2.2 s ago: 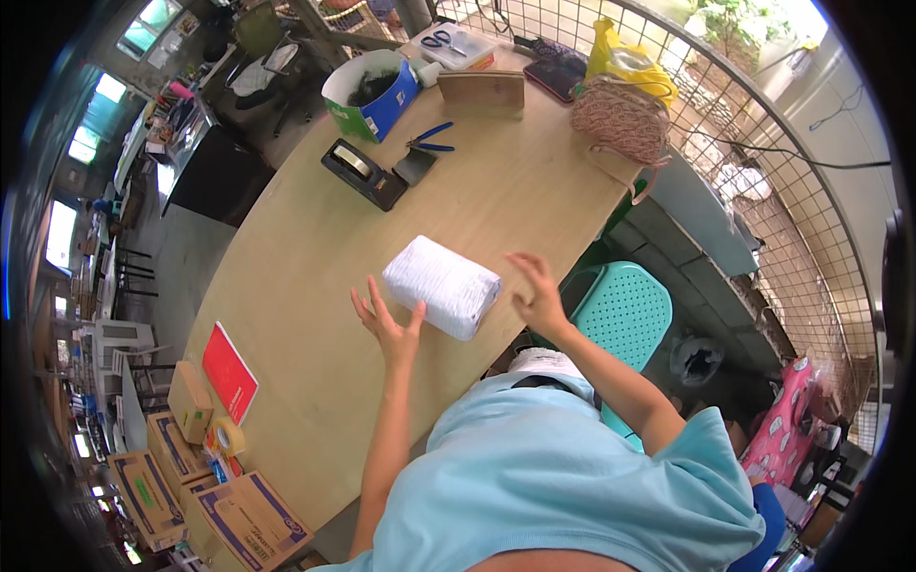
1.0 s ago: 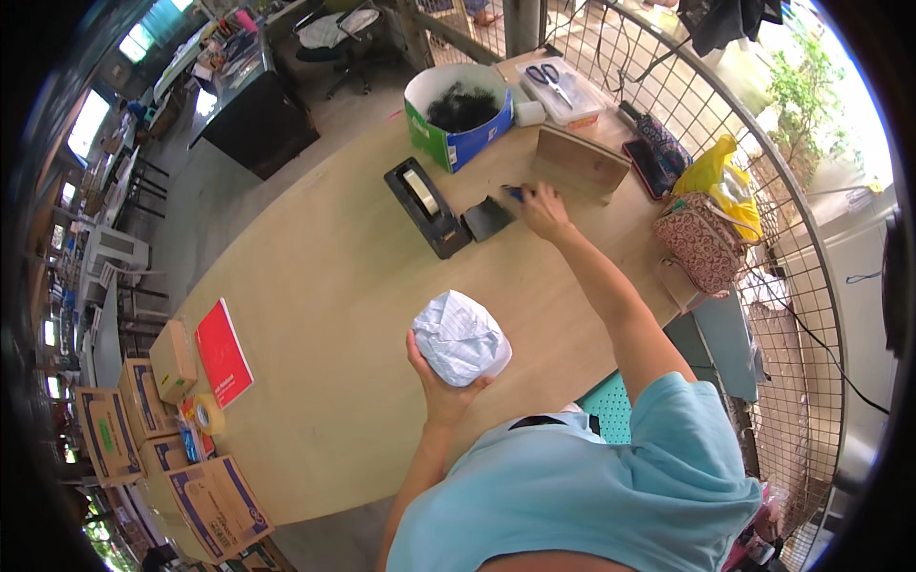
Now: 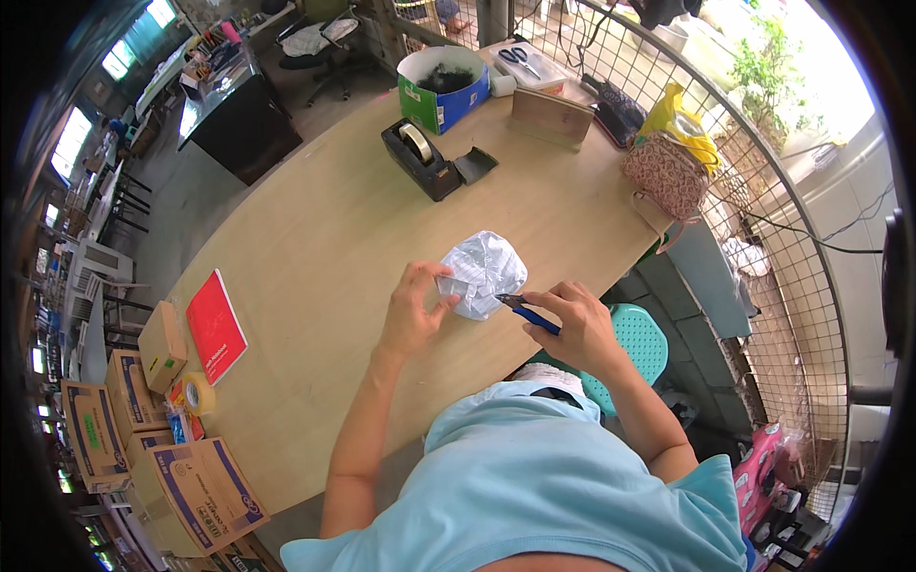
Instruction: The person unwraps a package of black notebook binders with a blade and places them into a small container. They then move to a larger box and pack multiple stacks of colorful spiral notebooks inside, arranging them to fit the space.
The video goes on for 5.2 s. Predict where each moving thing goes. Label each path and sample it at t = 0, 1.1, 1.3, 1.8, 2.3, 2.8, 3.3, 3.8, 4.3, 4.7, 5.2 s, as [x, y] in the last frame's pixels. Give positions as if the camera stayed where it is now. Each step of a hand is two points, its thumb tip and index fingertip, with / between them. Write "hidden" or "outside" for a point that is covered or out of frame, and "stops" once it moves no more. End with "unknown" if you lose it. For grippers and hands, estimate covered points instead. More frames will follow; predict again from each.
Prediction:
blue-handled cutting pliers: [527, 310] [509, 304] [496, 302] [530, 313] [514, 300] [538, 291] [525, 283] [536, 301] [522, 302] [579, 238] [607, 234]
left hand: [460, 298]/[447, 274] [468, 282]/[474, 276] [464, 284]/[470, 277] [461, 274]/[466, 270] [471, 281]/[475, 279] [470, 275]/[471, 276] [466, 274]/[467, 275] [473, 276]/[474, 277] [434, 258]/[436, 257] [478, 287]/[462, 268] [476, 321]/[461, 311]
right hand: [531, 326]/[530, 300] [511, 317]/[511, 295] [501, 318]/[502, 301] [523, 313]/[523, 290] [517, 309]/[516, 296] [532, 299]/[525, 274] [510, 297]/[507, 274] [524, 317]/[522, 291] [512, 318]/[513, 292] [570, 249]/[582, 228] [504, 300]/[494, 280]

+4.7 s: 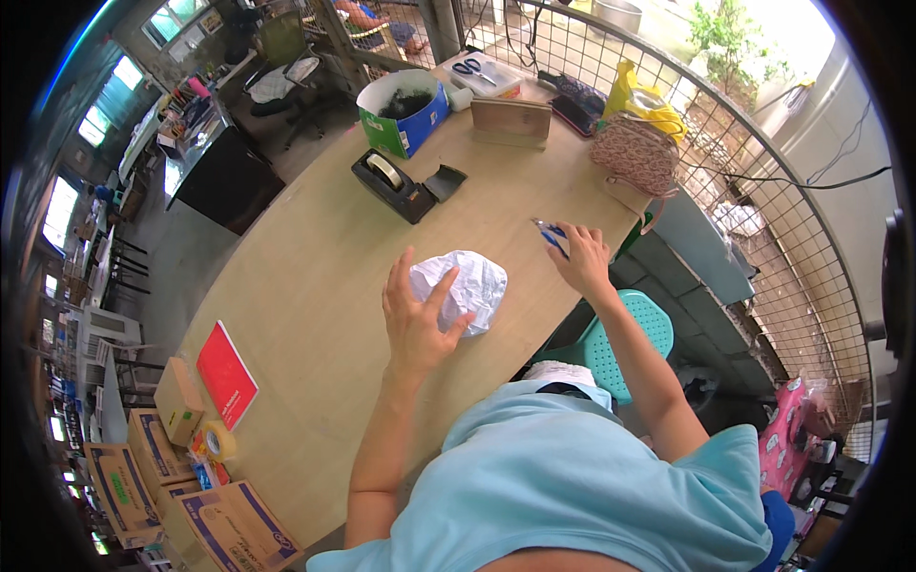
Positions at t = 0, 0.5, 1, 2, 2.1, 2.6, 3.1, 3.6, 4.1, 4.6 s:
blue-handled cutting pliers: [551, 236] [578, 226] [578, 226] [580, 222] [575, 231] [518, 321] [491, 307] [540, 288] [562, 244] [562, 244]
left hand: [457, 300]/[440, 284] [464, 333]/[447, 325] [466, 320]/[458, 319] [465, 304]/[476, 296] [459, 306]/[466, 302] [465, 300]/[470, 298] [456, 285]/[461, 283] [465, 241]/[462, 238] [440, 324]/[429, 310] [456, 337]/[447, 328]
right hand: [550, 248]/[558, 224] [487, 308]/[473, 290] [481, 305]/[473, 285] [580, 240]/[589, 218] [574, 245]/[579, 224] [518, 341]/[515, 317] [490, 328]/[486, 305] [542, 300]/[540, 277] [518, 299]/[507, 279] [540, 288]/[523, 288]

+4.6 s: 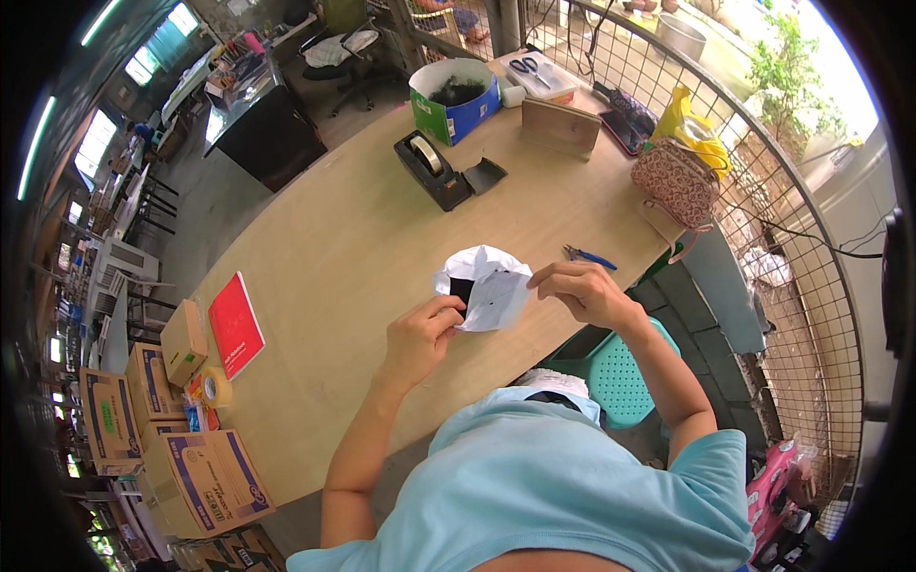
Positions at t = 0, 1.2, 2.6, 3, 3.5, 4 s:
white paper wrapper: [485, 287] [478, 272] [528, 249] [535, 247] [541, 254] [545, 236]
bundle of black notebook binders: [461, 292] hidden [481, 292] [482, 287] [484, 293] [483, 295]
left hand: [465, 331]/[458, 321] [469, 286]/[423, 272] [472, 306]/[422, 300] [469, 349]/[524, 284] [476, 336]/[525, 294] [480, 336]/[527, 300]
right hand: [555, 298]/[538, 295] [512, 263]/[516, 254] [558, 237]/[535, 249] [546, 257]/[536, 261] [570, 246]/[562, 251] [568, 231]/[567, 234]

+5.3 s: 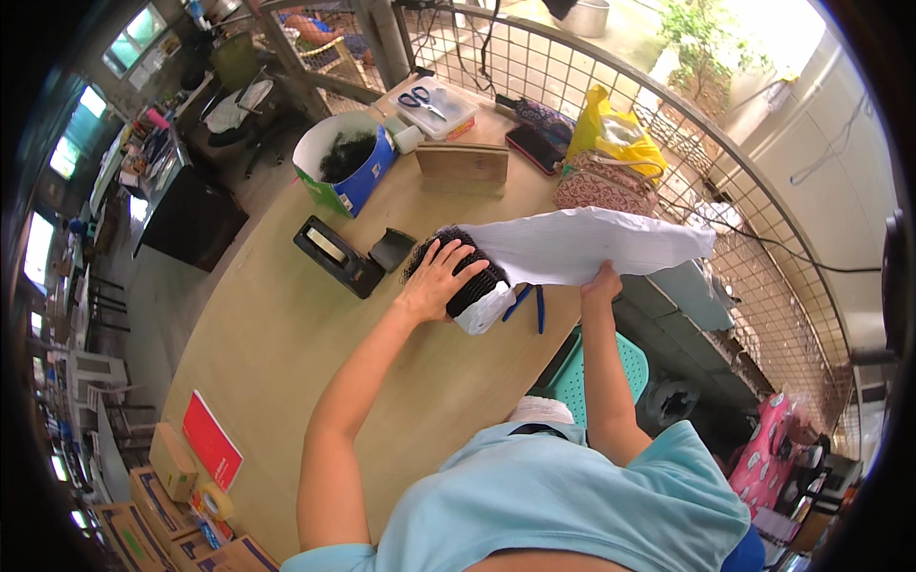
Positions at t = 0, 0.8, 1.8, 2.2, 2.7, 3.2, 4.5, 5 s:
white paper wrapper: [580, 246] [571, 233] [535, 213] [561, 191] [562, 200] stops
bundle of black notebook binders: [458, 273] [461, 277] [469, 277] [471, 276] [445, 296] [440, 278] [463, 284] [466, 287]
left hand: [454, 315]/[485, 264] [440, 324]/[490, 273] [479, 325]/[474, 250] [490, 316]/[479, 246] [475, 256]/[466, 233] [473, 243]/[465, 223] [493, 254]/[476, 226] [499, 256]/[481, 232]
right hand: [609, 257]/[612, 255] [524, 256]/[521, 272] [538, 213]/[542, 215] [527, 231]/[527, 237] [599, 513]/[596, 521] [555, 536]/[570, 512] [569, 551]/[561, 543] [582, 529]/[574, 518]

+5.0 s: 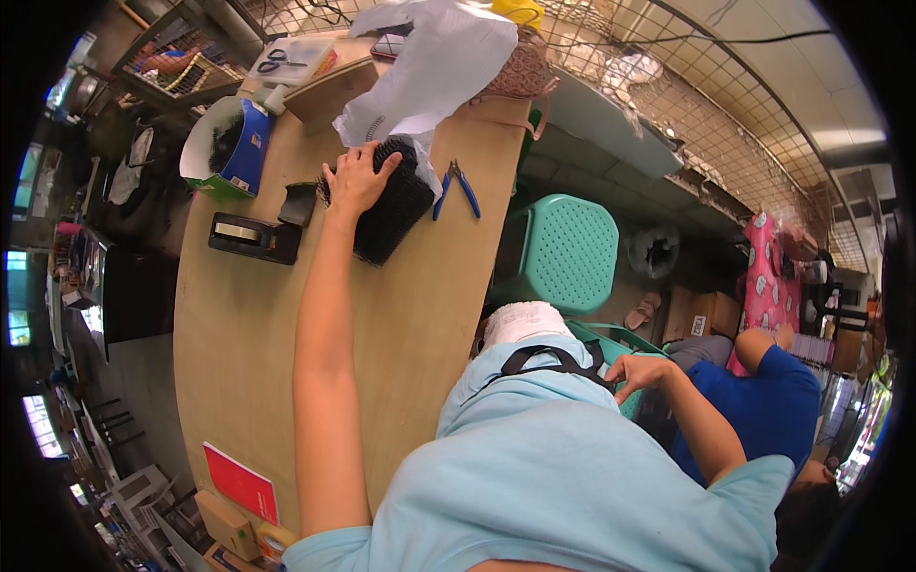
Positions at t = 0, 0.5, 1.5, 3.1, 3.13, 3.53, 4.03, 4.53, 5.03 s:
white paper wrapper: [429, 74] [449, 71] [455, 59] [427, 186] [399, 205] [327, 284] [360, 356] [349, 441] [412, 396]
bundle of black notebook binders: [386, 204] [394, 207] [373, 205] [351, 152] stops
left hand: [399, 155]/[375, 144] [383, 132]/[366, 126] [413, 212]/[385, 139] [472, 250]/[367, 177] [417, 247]/[334, 199] [362, 300]/[369, 288] [441, 369]/[454, 329] [441, 345]/[390, 359] [494, 397]/[535, 352]
right hand: [615, 408]/[601, 399] [464, 139]/[474, 132] [522, 58]/[519, 61] [488, 164]/[457, 148] [466, 184]/[433, 163] [378, 263]/[349, 250] [353, 280]/[329, 294] [333, 300]/[305, 320] [368, 422]/[370, 382]

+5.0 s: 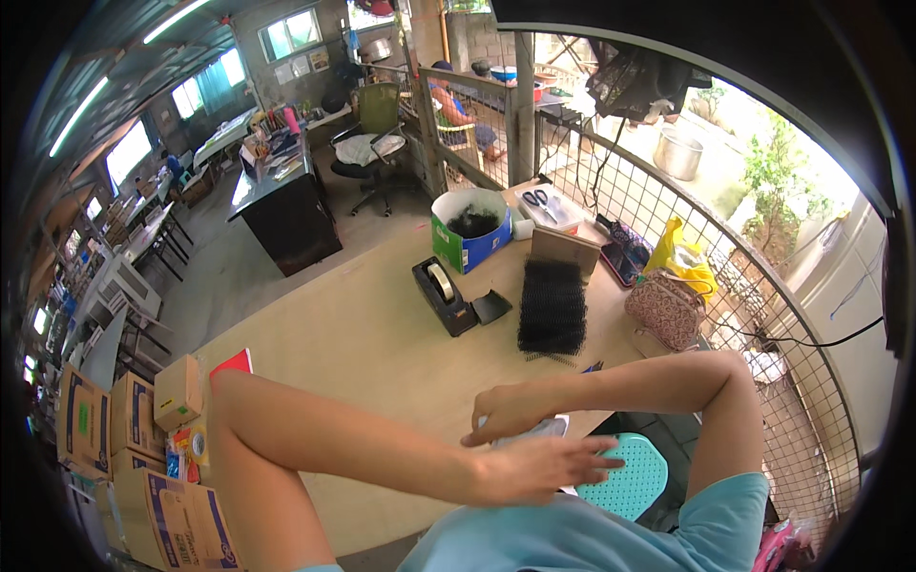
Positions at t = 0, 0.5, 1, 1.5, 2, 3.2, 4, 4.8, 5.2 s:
white paper wrapper: [541, 432] [512, 382] [472, 328] hidden hidden [514, 219] [456, 257] stops
left hand: [552, 484]/[594, 475] [538, 448]/[520, 437] [472, 309]/[475, 320] [499, 461]/[511, 458] [492, 471]/[481, 469] [460, 277]/[431, 252] [470, 262]/[454, 251] [453, 247]/[428, 227] [473, 341]/[435, 333]
right hand: [465, 443]/[474, 431] [436, 353]/[469, 383] [479, 297]/[465, 317] [484, 444]/[487, 443] [480, 414]/[498, 410] [519, 227]/[522, 220] [474, 215]/[479, 205] [515, 217]/[516, 213] [493, 315]/[483, 306]

